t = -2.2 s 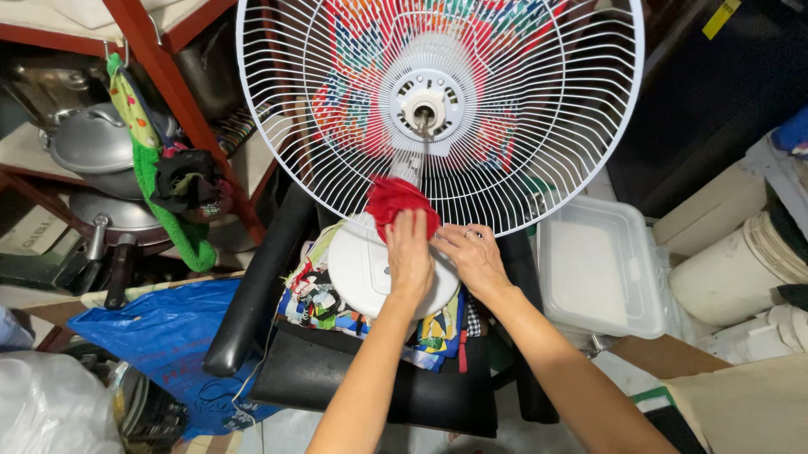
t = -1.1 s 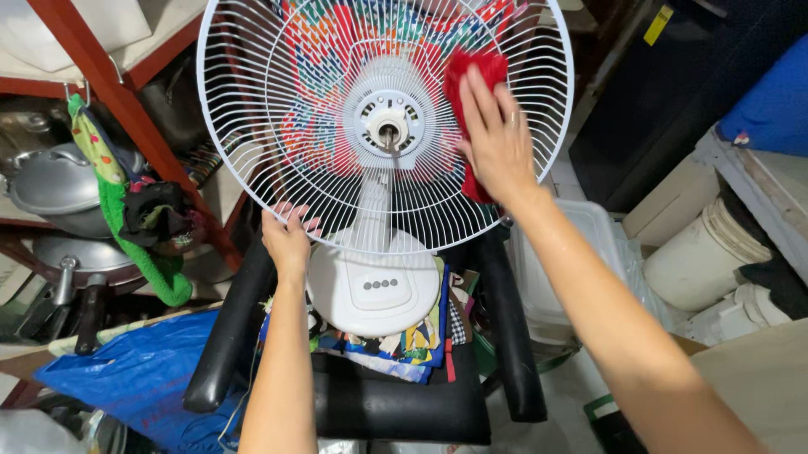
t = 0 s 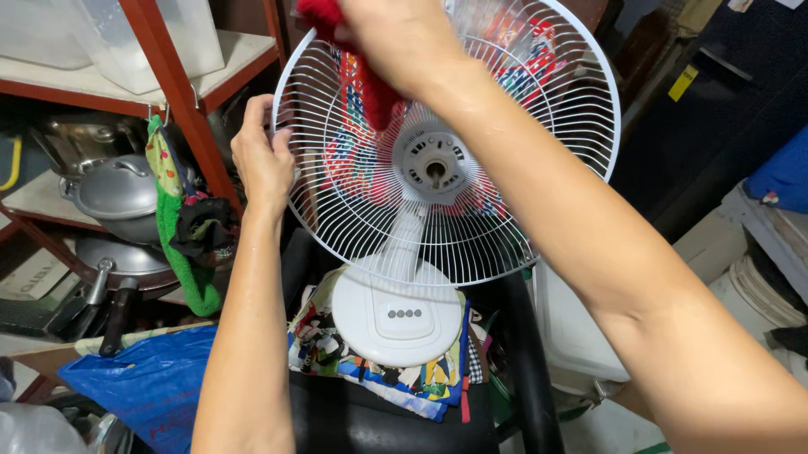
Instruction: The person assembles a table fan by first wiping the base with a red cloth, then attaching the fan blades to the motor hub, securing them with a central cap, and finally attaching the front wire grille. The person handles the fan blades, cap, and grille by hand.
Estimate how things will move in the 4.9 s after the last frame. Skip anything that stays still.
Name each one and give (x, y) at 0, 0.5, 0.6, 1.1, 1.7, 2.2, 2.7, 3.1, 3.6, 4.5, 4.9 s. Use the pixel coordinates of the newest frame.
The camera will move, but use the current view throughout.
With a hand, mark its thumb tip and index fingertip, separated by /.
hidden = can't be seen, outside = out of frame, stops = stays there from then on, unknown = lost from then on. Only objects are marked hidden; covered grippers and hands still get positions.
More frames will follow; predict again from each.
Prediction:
red cloth: (360, 57) (459, 96) (477, 103) (558, 134) (505, 287) (424, 321) (405, 315) (415, 296) (443, 312) (455, 349) (405, 406)
left hand: (285, 129)/(277, 101) (279, 133)/(278, 103) (281, 134)/(280, 103) (284, 137)/(284, 106) (291, 145)/(287, 108) (366, 331)/(364, 315) (367, 342)/(369, 325) (372, 338)/(370, 321) (373, 340)/(370, 321) (386, 353)/(366, 330) outside/(393, 443)

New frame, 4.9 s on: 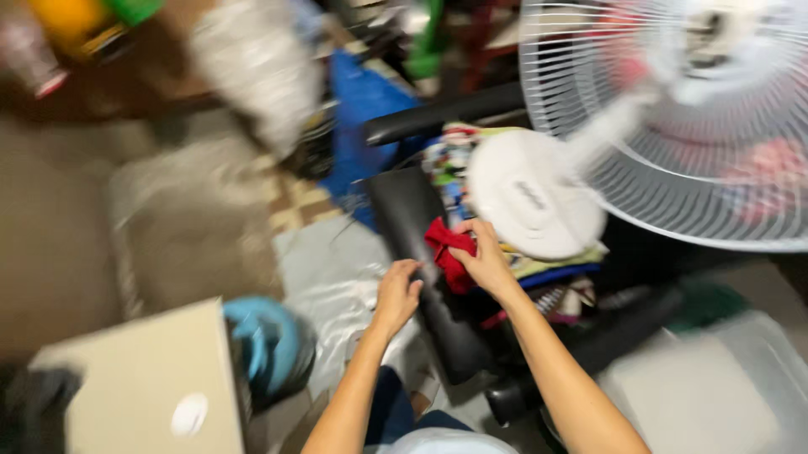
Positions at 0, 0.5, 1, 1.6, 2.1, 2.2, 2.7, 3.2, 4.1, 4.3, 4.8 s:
red cloth: (449, 252) (220, 386) outside outside outside outside outside outside hidden hidden hidden
gray five-blade fan propeller: hidden outside outside outside outside hidden hidden outside (378, 242) (407, 221) (509, 169)
left hand: (420, 283)/(420, 265) (246, 418)/(229, 402) outside outside outside outside unknown
right hand: (453, 250)/(458, 233) (222, 370)/(214, 353) (192, 445)/(161, 429) outside outside outside outside outside (375, 272)/(411, 198) (404, 246)/(445, 179) (486, 211)/(555, 147)

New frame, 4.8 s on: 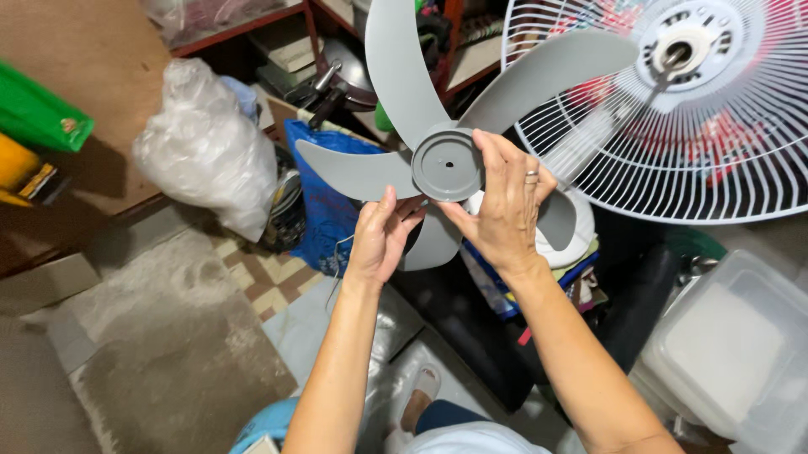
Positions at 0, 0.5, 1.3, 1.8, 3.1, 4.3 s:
gray five-blade fan propeller: (448, 165) (503, 143) (605, 120) (603, 112) (611, 112) (616, 97)
left hand: (388, 188)/(416, 192) (444, 159)/(468, 154) (545, 108)/(566, 124) (498, 30)/outside outside outside
right hand: (440, 208)/(481, 136) (478, 186)/(549, 109) (553, 146)/(671, 123) (562, 140)/(668, 118) (566, 140)/(670, 134) (588, 129)/(643, 79)

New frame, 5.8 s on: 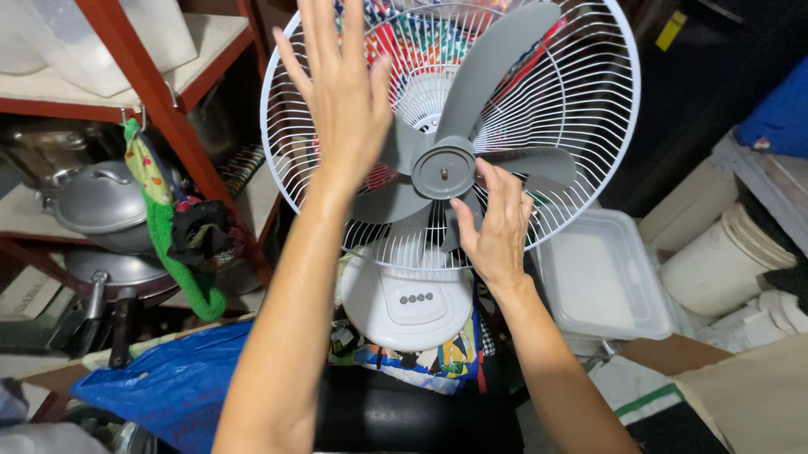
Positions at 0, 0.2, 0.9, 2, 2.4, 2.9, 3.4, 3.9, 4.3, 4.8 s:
gray five-blade fan propeller: (444, 172) (462, 195) stops
round white blade cap: hidden hidden hidden outside outside outside outside outside (316, 385) (386, 282)
left hand: (387, 59)/outside (422, 185)/(388, 135) outside outside outside outside outside outside (313, 408)/(297, 387) (371, 299)/(367, 273)
right hand: (455, 203)/(481, 162) (453, 213)/(468, 179) outside outside outside outside outside (319, 443)/(296, 431) (341, 396)/(323, 356) (390, 304)/(400, 268)

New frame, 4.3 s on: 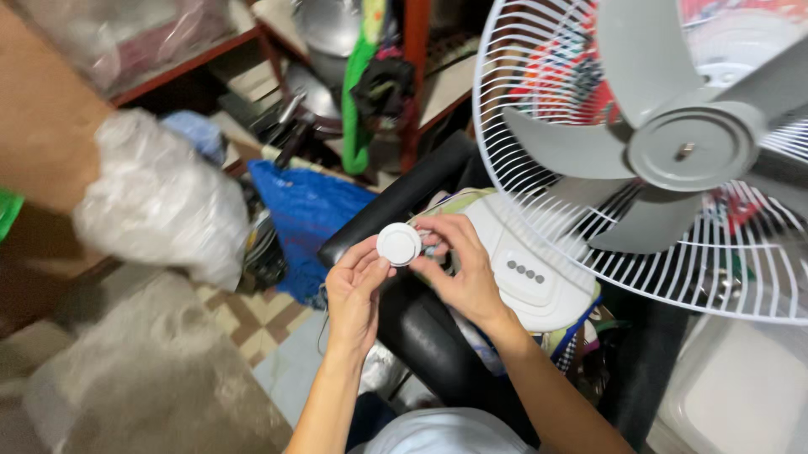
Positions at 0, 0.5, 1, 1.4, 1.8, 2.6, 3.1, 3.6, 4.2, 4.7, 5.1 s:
gray five-blade fan propeller: (688, 149) (688, 149) (677, 132) stops
round white blade cap: (399, 243) (515, 197) (667, 155) (662, 142) stops
left hand: (385, 260)/(383, 237) (489, 204)/(500, 180) (588, 151)/(617, 114) (599, 157)/(631, 106) stops
right hand: (413, 264)/(419, 223) (503, 219)/(540, 190) (640, 176)/(699, 158) (632, 168)/(687, 142) (630, 160)/(687, 134) (634, 168)/(686, 135) (636, 152)/(705, 137) (633, 152)/(698, 132) (638, 148)/(695, 120) (638, 166)/(672, 129) (634, 156)/(699, 127)

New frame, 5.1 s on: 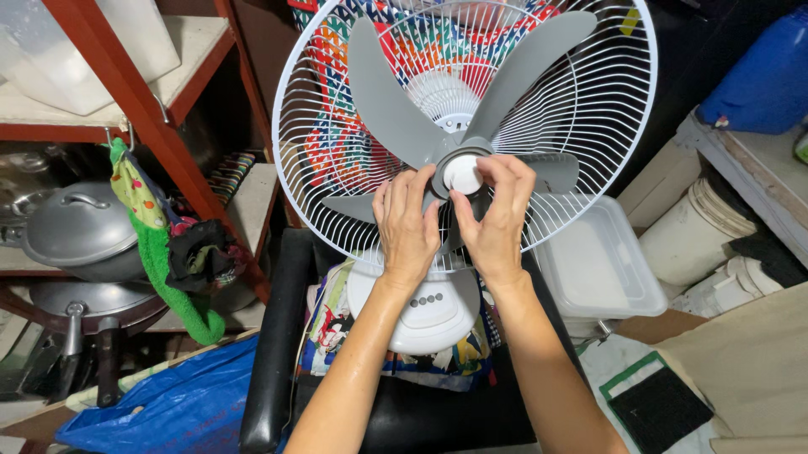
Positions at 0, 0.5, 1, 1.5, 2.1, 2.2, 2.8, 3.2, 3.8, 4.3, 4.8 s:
right hand: (454, 193)/(477, 159) (454, 195)/(463, 173) (461, 204)/(454, 173) (477, 208)/(461, 174) (469, 215)/(447, 194) (474, 209)/(463, 176) (473, 217)/(452, 196) (478, 208)/(475, 180) (457, 197)/(482, 167) (469, 198)/(471, 172) (474, 200)/(464, 177)

